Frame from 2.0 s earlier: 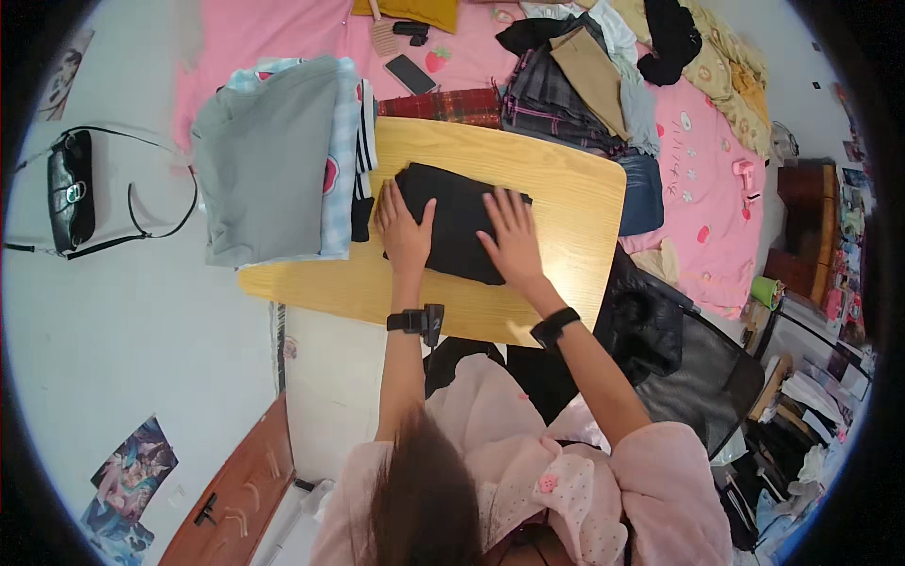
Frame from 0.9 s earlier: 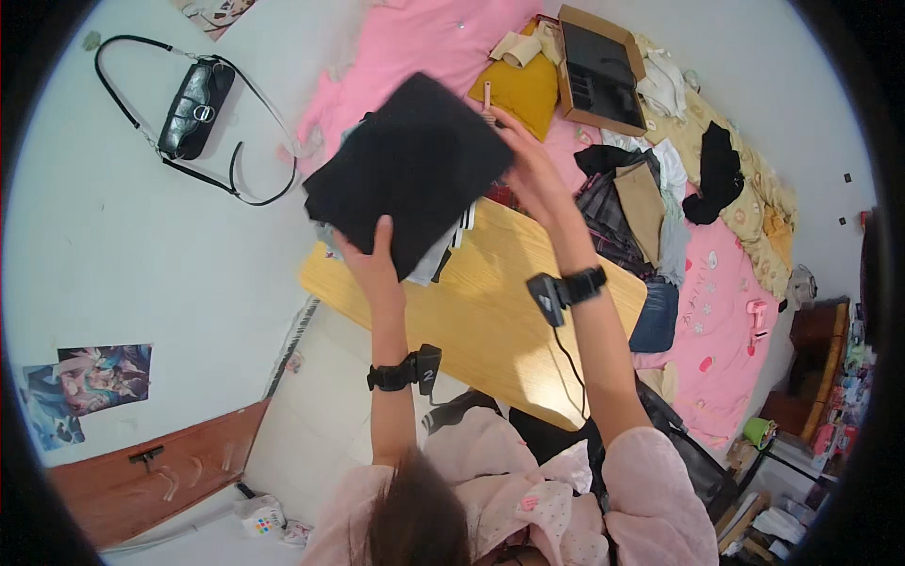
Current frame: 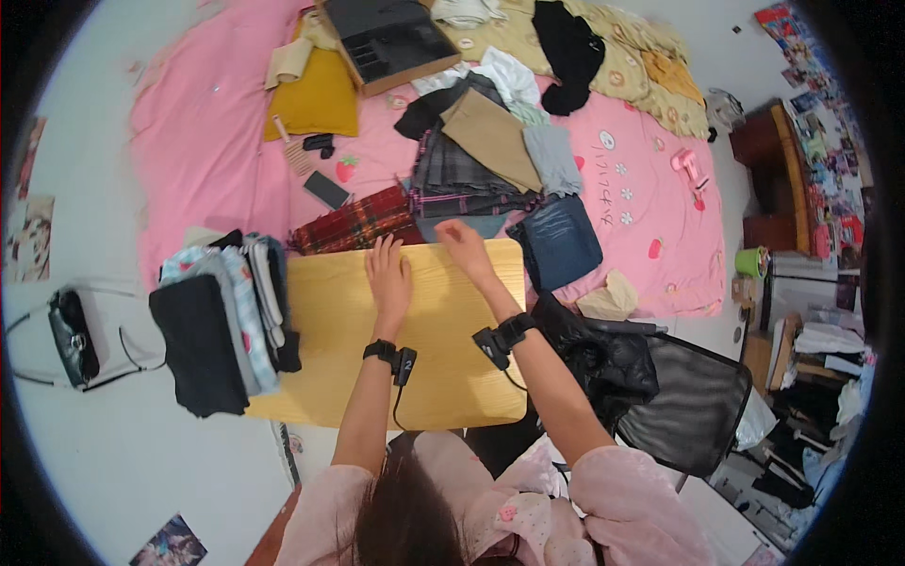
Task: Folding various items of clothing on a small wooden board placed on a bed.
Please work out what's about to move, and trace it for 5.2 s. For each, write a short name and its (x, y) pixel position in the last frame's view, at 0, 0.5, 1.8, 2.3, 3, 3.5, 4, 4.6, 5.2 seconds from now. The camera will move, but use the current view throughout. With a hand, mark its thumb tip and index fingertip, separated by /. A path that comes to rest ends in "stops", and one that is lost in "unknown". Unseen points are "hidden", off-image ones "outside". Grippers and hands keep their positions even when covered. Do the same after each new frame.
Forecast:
khaki skirt: (489, 137) (493, 140) (357, 215) (433, 304) (438, 310) (420, 316) (444, 324) (451, 331) (425, 323)
left hand: (403, 259)/(397, 242) (404, 270)/(398, 252) (366, 252)/(357, 239) (346, 311)/(354, 302) (356, 354)/(355, 340) (332, 366)/(335, 360) (336, 340)/(329, 331) (370, 348)/(359, 318) (376, 358)/(380, 347)
right hand: (441, 233)/(441, 227) (529, 178)/(528, 178) (773, 478)/outside (597, 246)/(576, 222) (552, 311)/(557, 313) (531, 341)/(532, 337) (522, 387)/(522, 371) (526, 330)/(531, 299) (411, 350)/(410, 323)

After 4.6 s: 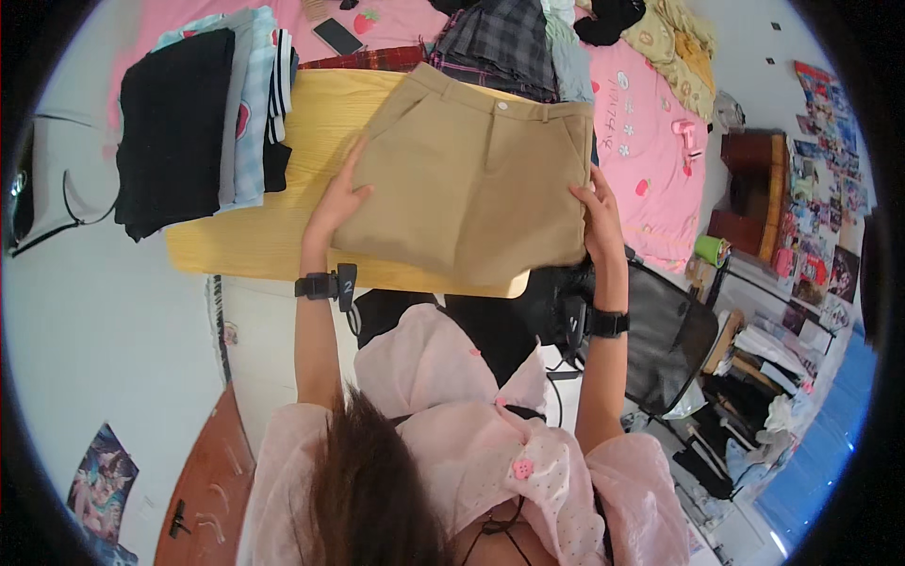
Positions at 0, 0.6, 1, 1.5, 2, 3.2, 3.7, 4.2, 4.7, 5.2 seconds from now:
khaki skirt: (467, 181) (429, 172) (437, 173) (406, 207) (416, 185) (400, 172) (391, 175) (400, 172) stops
left hand: (370, 181)/(367, 145) (375, 194)/(377, 187) (387, 222)/(381, 198) (361, 269)/(361, 267) (361, 165)/(373, 153) (353, 149)/(348, 146) (346, 204)/(339, 186) (348, 160)/(340, 162) (362, 164)/(350, 148) (409, 164)/(404, 129)
right hand: (566, 184)/(570, 159) (420, 191)/(421, 164) (482, 169)/(502, 139) (405, 161)/(375, 159) (429, 156)/(395, 168) (442, 214)/(440, 201) (437, 225)/(432, 211) (458, 177)/(452, 206) (463, 174)/(482, 161) (421, 175)/(427, 141)

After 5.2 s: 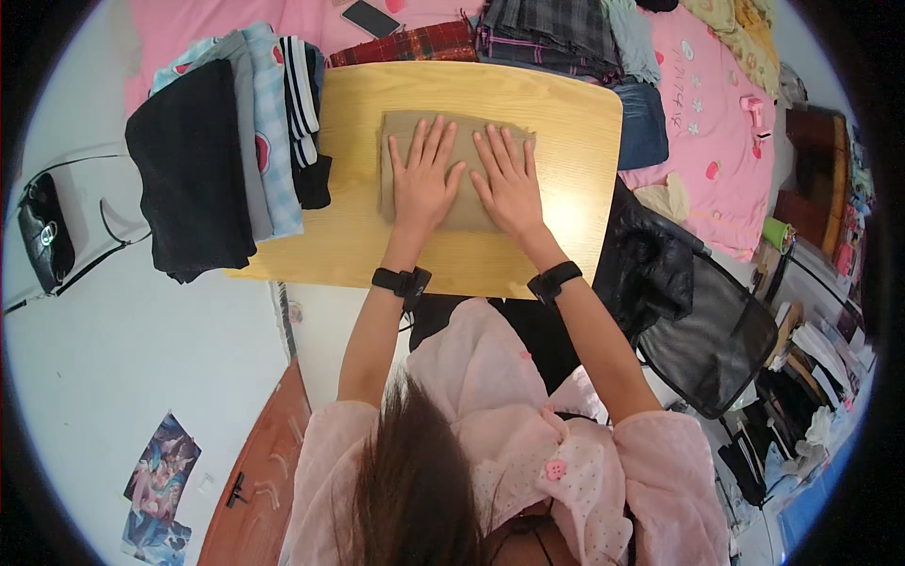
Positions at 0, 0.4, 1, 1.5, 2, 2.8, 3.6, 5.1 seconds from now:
khaki skirt: (457, 170) (457, 176) (451, 185) (454, 189) (506, 146) (467, 143) (484, 163) (473, 175)
left hand: (463, 162)/(453, 125) (396, 150)/(361, 135) (357, 172)/(364, 162) (416, 176)/(412, 158) (405, 125)/(397, 94) (450, 237)/(455, 215) (439, 218)/(443, 183) (495, 291)/(519, 271)
right hand: (477, 174)/(481, 137) (537, 153)/(533, 145) (524, 170)/(534, 144) (499, 186)/(493, 167) (605, 138)/(601, 95) (518, 241)/(486, 206) (538, 210)/(531, 188) (474, 199)/(440, 227)

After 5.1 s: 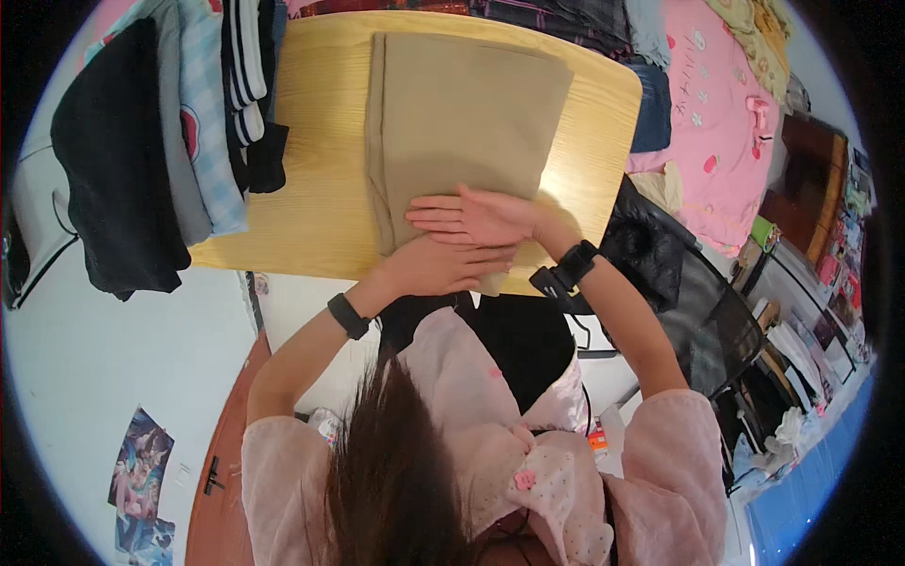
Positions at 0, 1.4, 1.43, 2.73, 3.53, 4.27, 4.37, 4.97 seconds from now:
khaki skirt: (460, 149) (457, 155) (458, 157) (497, 130) (484, 117) (498, 112) (494, 111) (484, 104)
left hand: (477, 283)/(506, 262) (471, 286)/(501, 258) (472, 286)/(502, 257) (488, 105)/(511, 84) (514, 159)/(546, 121) (500, 129)/(525, 91) (490, 121)/(513, 81) (437, 82)/(395, 46)
right hand: (460, 180)/(416, 209) (471, 99)/(413, 119) (471, 99)/(412, 120) (478, 99)/(433, 124) (515, 122)/(473, 131) (601, 158)/(587, 146) (571, 146)/(571, 121) (542, 118)/(568, 83)

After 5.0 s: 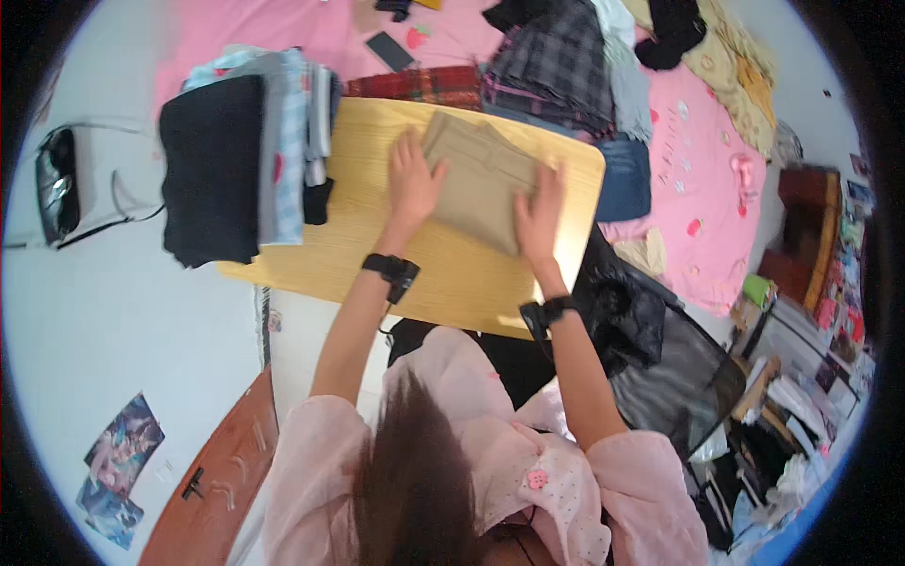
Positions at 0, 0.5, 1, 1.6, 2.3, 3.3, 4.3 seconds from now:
khaki skirt: (478, 180) (487, 202) (228, 145) (189, 178) stops
gray plaid pleated skirt: (554, 59) (554, 59) (554, 59) (554, 59) (554, 59) (559, 58) outside
left hand: (445, 160)/(417, 129) (463, 180)/(457, 177) (192, 215)/(188, 188) (175, 240)/(142, 265) (454, 142)/(447, 117) (449, 144)/(441, 123) (461, 131)/(447, 104)
right hand: (522, 192)/(542, 163) (544, 207)/(543, 207) outside (272, 82)/(273, 40) (602, 170)/(594, 163) (548, 98)/(554, 88) unknown

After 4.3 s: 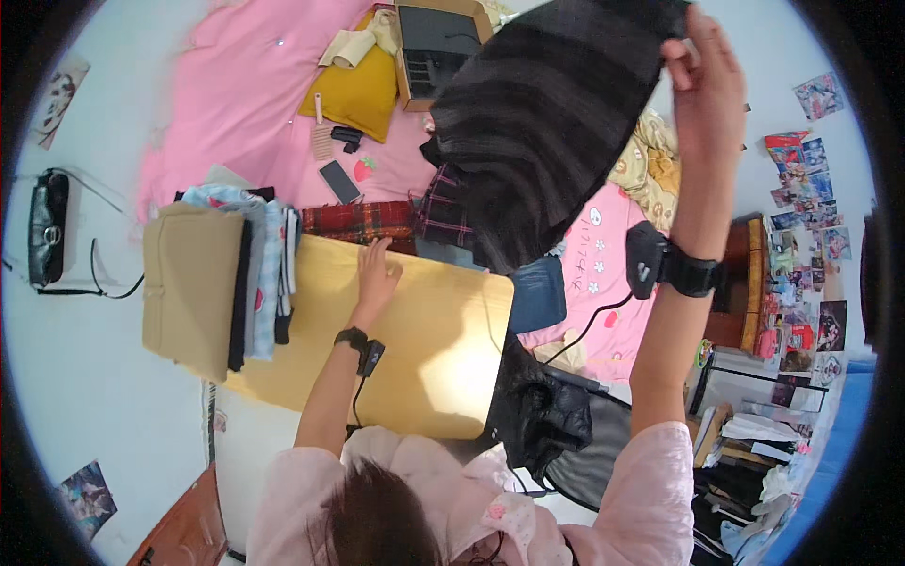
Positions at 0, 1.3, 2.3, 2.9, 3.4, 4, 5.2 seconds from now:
gray plaid pleated skirt: (544, 120) (375, 352) (417, 392) (415, 373) (455, 353) (464, 469) (417, 330)
left hand: (400, 264)/(390, 240) (303, 361)/(290, 344) (379, 389)/(373, 380) (344, 335)/(355, 331) (316, 293)/(306, 271) (266, 438)/(232, 425) (342, 274)/(328, 260)
right hand: (708, 29)/(694, 20) (470, 340)/(479, 311) (388, 401)/(399, 380) (449, 418)/(455, 396) (598, 383)/(616, 368) (647, 455)/(687, 428) (497, 260)/(500, 253)

